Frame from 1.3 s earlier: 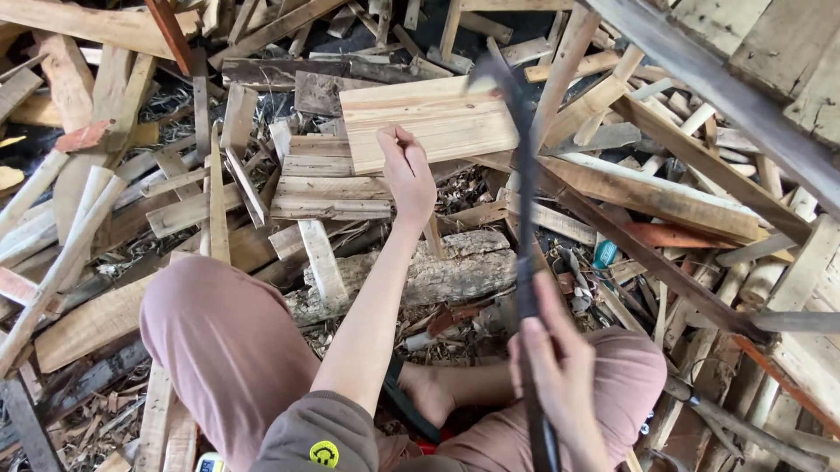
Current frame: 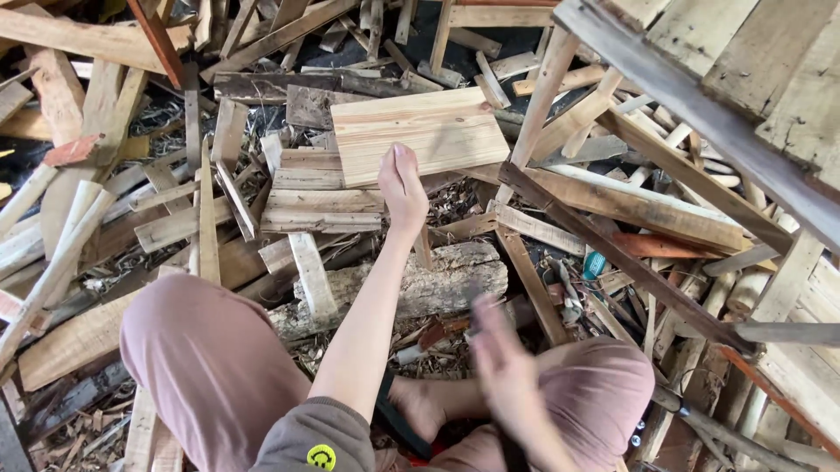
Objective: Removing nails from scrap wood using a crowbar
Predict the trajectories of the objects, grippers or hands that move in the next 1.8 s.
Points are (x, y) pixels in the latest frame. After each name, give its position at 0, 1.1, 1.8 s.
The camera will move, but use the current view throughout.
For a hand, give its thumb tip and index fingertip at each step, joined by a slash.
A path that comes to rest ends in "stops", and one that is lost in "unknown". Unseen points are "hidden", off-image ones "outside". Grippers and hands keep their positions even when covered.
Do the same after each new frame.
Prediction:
dark metal hooked tool: (478, 299) (453, 298) (448, 297)
narrow wooden stick: (421, 243) (420, 220) (420, 229)
left hand: (403, 146)/(418, 162) (387, 152)/(404, 172) (399, 146)/(420, 160)
right hand: (477, 349)/(488, 301) (459, 352)/(457, 318) (461, 341)/(469, 297)

